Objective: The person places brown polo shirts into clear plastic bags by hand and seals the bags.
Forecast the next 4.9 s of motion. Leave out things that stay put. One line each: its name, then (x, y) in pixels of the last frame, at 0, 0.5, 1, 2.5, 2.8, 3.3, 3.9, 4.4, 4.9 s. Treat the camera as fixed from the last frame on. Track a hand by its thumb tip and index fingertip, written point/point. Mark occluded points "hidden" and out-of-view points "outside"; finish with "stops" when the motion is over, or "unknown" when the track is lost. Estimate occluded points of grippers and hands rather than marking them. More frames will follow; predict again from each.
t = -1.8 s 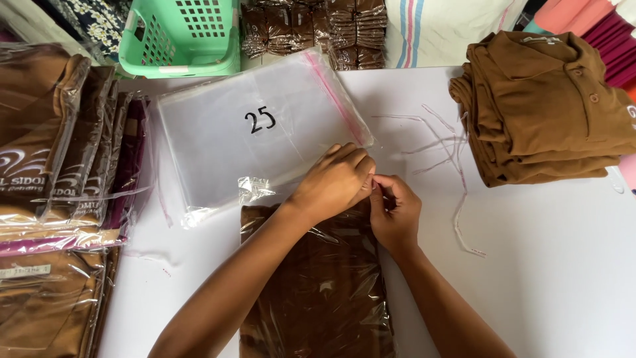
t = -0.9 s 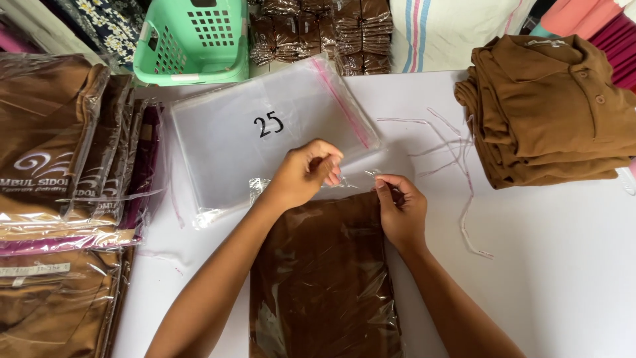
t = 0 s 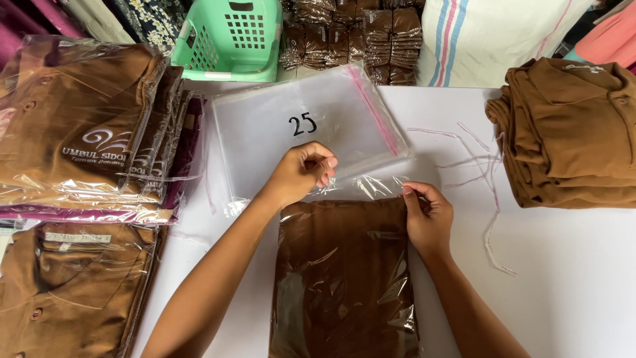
thin adhesive backing strip: (330, 181) (306, 180) (274, 169) hidden hidden hidden hidden hidden hidden
left hand: (332, 163)/(331, 163) (304, 164)/(301, 166) (260, 148)/(258, 150) (280, 186)/(278, 183) (287, 196)/(287, 190) (283, 200)/(283, 197) (276, 175)/(287, 196) (289, 193)/(287, 192) (280, 204)/(280, 191)
right hand: (408, 189)/(405, 184) (409, 190)/(406, 184) (408, 188)/(407, 183) (402, 190)/(400, 185) (396, 201)/(399, 196) (400, 202)/(399, 193) (417, 170)/(401, 192) (402, 193)/(401, 192) (411, 205)/(403, 187)

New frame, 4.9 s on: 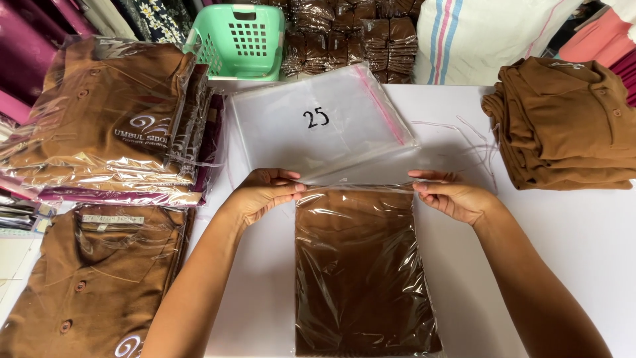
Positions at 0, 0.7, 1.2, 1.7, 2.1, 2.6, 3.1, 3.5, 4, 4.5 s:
brown polo shirt in clear bag: (361, 266) (360, 272) (359, 264) (358, 266) (359, 270) (382, 181) (371, 254) stops
thin adhesive backing strip: hidden hidden hidden hidden hidden hidden (363, 261) (363, 261) (340, 246) (277, 215)
left hand: (302, 186)/(299, 177) (300, 206)/(293, 191) (365, 242)/(349, 198) (357, 240)/(346, 196) (326, 257)/(292, 230) (333, 207)/(310, 173) (286, 253)/(335, 236) (368, 257)/(367, 213) (305, 234)/(313, 226) (275, 218)/(278, 213)
right hand: (420, 187)/(411, 172) (408, 204)/(410, 184) (369, 241)/(368, 202) (372, 241)/(373, 200) (393, 258)/(416, 221) (429, 206)/(444, 177) (438, 263)/(423, 252) (386, 255)/(378, 218) stops

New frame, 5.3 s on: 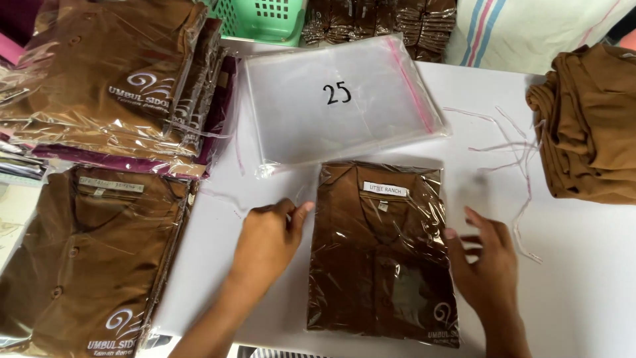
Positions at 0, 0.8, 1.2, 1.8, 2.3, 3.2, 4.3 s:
brown polo shirt in clear bag: (382, 251) (364, 242) (186, 264) (92, 270) (50, 288) (81, 247) (81, 247)
left hand: (309, 209)/(293, 222) (290, 239)/(290, 210) (80, 268)/(87, 234) (2, 257)/(5, 238) (7, 264)/outside (123, 251)/(92, 234) (269, 133)/(258, 127)
right hand: (446, 235)/(462, 210) (419, 241)/(427, 206) (253, 241)/(269, 192) (135, 265)/(165, 224) (73, 263)/(45, 221) (204, 221)/(183, 199) (346, 156)/(335, 139)

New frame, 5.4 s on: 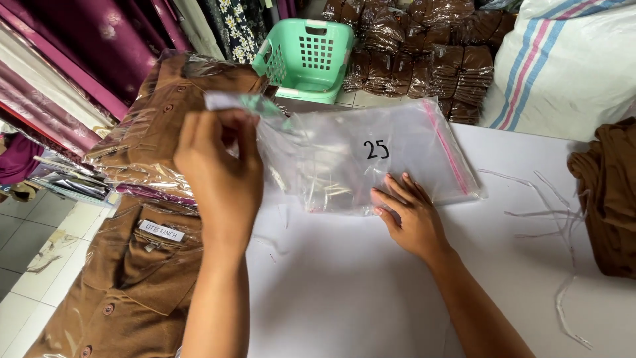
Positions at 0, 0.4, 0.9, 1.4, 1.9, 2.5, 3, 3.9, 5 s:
clear plastic bag: (313, 149) (342, 134) (352, 166) (344, 176) (368, 174) (373, 169) (373, 174) (406, 174) (411, 165)
left hand: (247, 118)/(247, 123) (329, 48)/(307, 47) (283, 129)/(274, 129) (275, 160)/(266, 154) (297, 181)/(287, 173) (312, 166)/(292, 144) (434, 208)/(436, 200) (432, 193)/(429, 180) (325, 133)/(324, 133)
right hand: (379, 210)/(373, 193) (387, 208)/(383, 197) (405, 191)/(409, 180) (411, 185)/(424, 167) (452, 198)/(450, 190) (452, 192)/(454, 194) (434, 193)/(441, 200) (474, 193)/(472, 192) (496, 182)/(496, 181)

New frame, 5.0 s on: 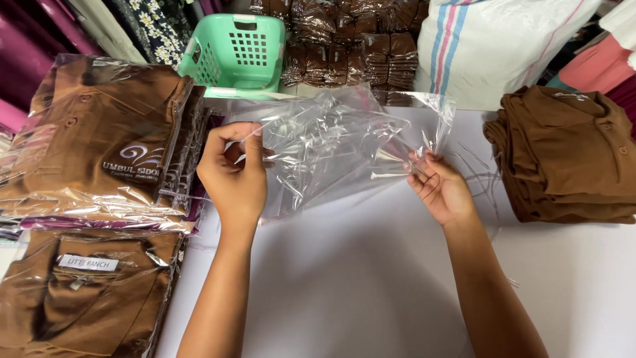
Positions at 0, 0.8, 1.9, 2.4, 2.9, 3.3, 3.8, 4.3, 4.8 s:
clear plastic bag: (348, 151) (358, 141) (374, 237) (368, 226) (357, 243) (365, 247) (369, 239) (364, 222) (368, 217)
left hand: (255, 129)/(254, 130) (308, 159)/(313, 161) (367, 251)/(358, 219) (401, 270)/(373, 223) (352, 251)/(368, 256) (379, 258)/(336, 212) (388, 224)/(364, 181) (383, 194)/(367, 172) (404, 206)/(382, 154)
right hand: (427, 157)/(427, 156) (447, 173)/(426, 160) (426, 264)/(419, 257) (394, 259)/(414, 236) (405, 256)/(395, 251) (367, 298)/(395, 265) (405, 278)/(391, 283) (408, 257)/(416, 243) (411, 261)/(412, 243)

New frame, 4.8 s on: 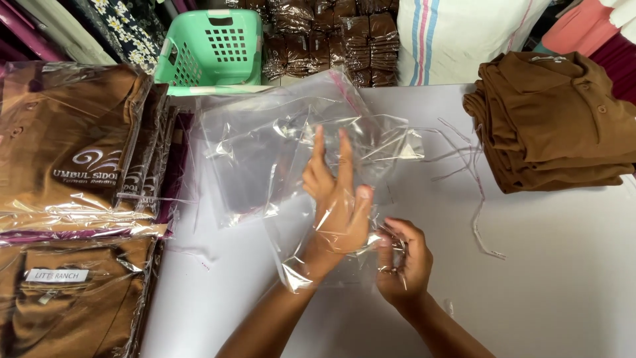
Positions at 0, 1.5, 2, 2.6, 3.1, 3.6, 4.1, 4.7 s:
clear plastic bag: (338, 199) (321, 174) (322, 174) (323, 183) (315, 187) (327, 196) (321, 206) (333, 201)
left hand: (368, 183)/(343, 132) (358, 128)/(309, 92) (307, 103)/(329, 104) (351, 117)/(317, 89) (355, 120)/(330, 85) (390, 166)/(365, 123) (396, 200)/(355, 125) (388, 202)/(351, 129)
right hand: (387, 241)/(388, 222) (368, 245)/(367, 236) (366, 240)/(364, 227) (378, 236)/(385, 214) (355, 288)/(369, 205) (392, 208)/(387, 205) (415, 160)/(410, 153) (433, 134)/(427, 131)

